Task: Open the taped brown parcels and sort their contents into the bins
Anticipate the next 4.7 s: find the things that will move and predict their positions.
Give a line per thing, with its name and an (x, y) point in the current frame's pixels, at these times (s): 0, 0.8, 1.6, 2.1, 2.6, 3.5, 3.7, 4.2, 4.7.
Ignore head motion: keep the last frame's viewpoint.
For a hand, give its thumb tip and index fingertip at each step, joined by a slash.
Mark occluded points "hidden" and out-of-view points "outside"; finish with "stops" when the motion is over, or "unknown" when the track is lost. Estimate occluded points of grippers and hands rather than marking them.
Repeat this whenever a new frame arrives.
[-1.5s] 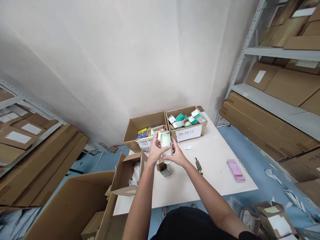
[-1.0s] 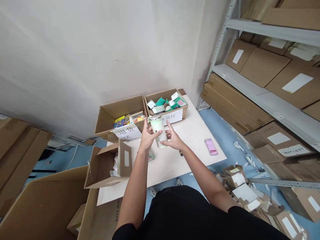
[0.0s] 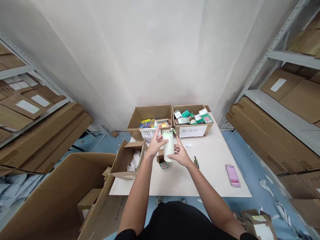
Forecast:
pale green-white tumbler: (169, 145) (154, 142) (156, 150) (158, 157) (158, 157) hidden hidden hidden hidden
small green and white product box: (162, 161) (162, 161) (162, 161) (167, 157) (166, 158) (167, 161) (167, 161) (177, 138) (185, 115)
left hand: (169, 140)/(159, 126) (156, 139)/(149, 125) (160, 148)/(158, 140) (164, 161)/(164, 154) unknown
right hand: (168, 156)/(177, 136) (153, 154)/(166, 135) (166, 161)/(169, 154) (168, 157)/(169, 162) (166, 159)/(166, 157) (165, 163)/(165, 160) (164, 165)/(166, 159) (175, 140)/(177, 136) (190, 115)/(195, 107)

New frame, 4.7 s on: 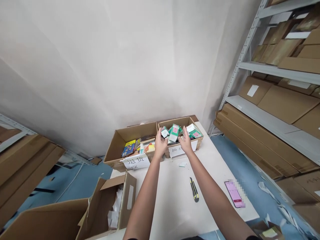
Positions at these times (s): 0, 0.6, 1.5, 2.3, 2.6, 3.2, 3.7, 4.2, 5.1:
open cardboard box with white packing paper: (111, 207) (111, 207) (120, 205) outside outside outside outside hidden hidden
left hand: (169, 137)/(162, 127) (134, 172)/(132, 161) (106, 238)/(108, 236) outside outside outside unknown
right hand: (178, 137)/(182, 126) (145, 168)/(145, 159) (131, 225)/(130, 223) outside unknown

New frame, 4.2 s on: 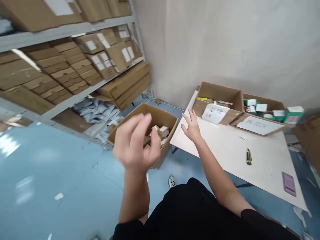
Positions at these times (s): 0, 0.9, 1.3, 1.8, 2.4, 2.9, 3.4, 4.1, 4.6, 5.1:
taped brown parcel with white label: (148, 151) (148, 151) (149, 150) (151, 153) (140, 138) (133, 114) (195, 113) (224, 136) (229, 133) (226, 131)
left hand: (154, 141)/(144, 122) (137, 132)/(133, 128) (145, 148)/(140, 148) (147, 154)/(140, 157) (140, 142)/(134, 140) (132, 120)/(127, 115) (184, 113)/(185, 105) (215, 135)/(207, 131) (220, 137)/(221, 132) (214, 133)/(218, 124)
right hand: (182, 125)/(181, 114) (144, 121)/(139, 117) (151, 138)/(148, 135) unknown

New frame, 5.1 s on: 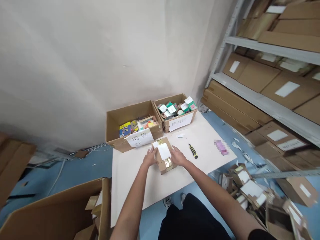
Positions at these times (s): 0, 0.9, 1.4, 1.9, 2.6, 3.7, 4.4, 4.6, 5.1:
taped brown parcel with white label: (164, 155) (170, 155) (170, 156) (169, 156) (170, 154) (166, 158) stops
yellow and black utility knife: (193, 151) (192, 151) (164, 144) (174, 149) (189, 157) (182, 153) (187, 160) (188, 156) (182, 154)
left hand: (157, 164)/(156, 149) (167, 168)/(160, 151) (168, 168)/(161, 151) (168, 168)/(162, 151) (169, 167)/(162, 151) (171, 163)/(167, 155) (171, 163)/(167, 155) unknown
right hand: (173, 158)/(169, 149) (193, 154)/(193, 151) (168, 147)/(165, 141) unknown

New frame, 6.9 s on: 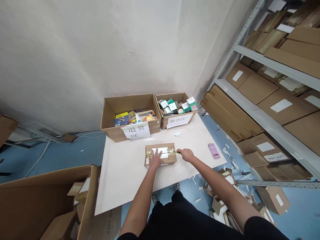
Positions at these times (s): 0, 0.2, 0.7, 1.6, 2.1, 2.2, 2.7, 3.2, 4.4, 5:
taped brown parcel with white label: (161, 155) (160, 155) (161, 155) (158, 151) (159, 149) (157, 149) (158, 153) (159, 153) (160, 156) (164, 158)
yellow and black utility knife: (178, 152) (186, 153) (178, 149) (166, 142) (178, 153) (179, 152) (172, 147) (174, 151) (183, 157) (179, 150)
left hand: (165, 160)/(162, 151) (166, 160)/(161, 151) (151, 152)/(151, 145) (156, 162)/(154, 157) (164, 161)/(163, 150) (166, 158)/(162, 150) (165, 159)/(162, 152) (166, 159)/(163, 153) (169, 161)/(166, 154) (162, 159)/(158, 148)
right hand: (185, 156)/(177, 150) (188, 156)/(185, 153) unknown

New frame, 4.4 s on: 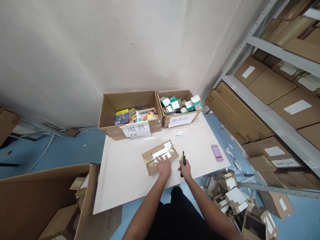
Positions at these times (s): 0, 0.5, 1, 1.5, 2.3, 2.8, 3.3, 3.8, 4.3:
taped brown parcel with white label: (160, 157) (164, 160) (168, 158) (168, 159) (169, 159) (169, 160) (169, 160) (169, 159) (172, 160)
yellow and black utility knife: (183, 160) (180, 152) (182, 146) (182, 145) (178, 150) (178, 147) (191, 141) (177, 146) (189, 146)
left hand: (169, 163)/(166, 156) (162, 161)/(159, 148) (165, 157)/(159, 149) (164, 156)/(160, 150) (165, 157)/(162, 150) (166, 158)/(162, 151) (165, 157)/(162, 151) (165, 157)/(162, 151) (169, 159)/(164, 152)
right hand: (180, 160)/(180, 162) (174, 154)/(179, 152) (176, 150)/(180, 147) (176, 149)/(180, 146) (177, 152)/(179, 149) (178, 150)/(179, 148) (190, 142)/(192, 142) (177, 148)/(178, 147) (185, 147)/(188, 148)

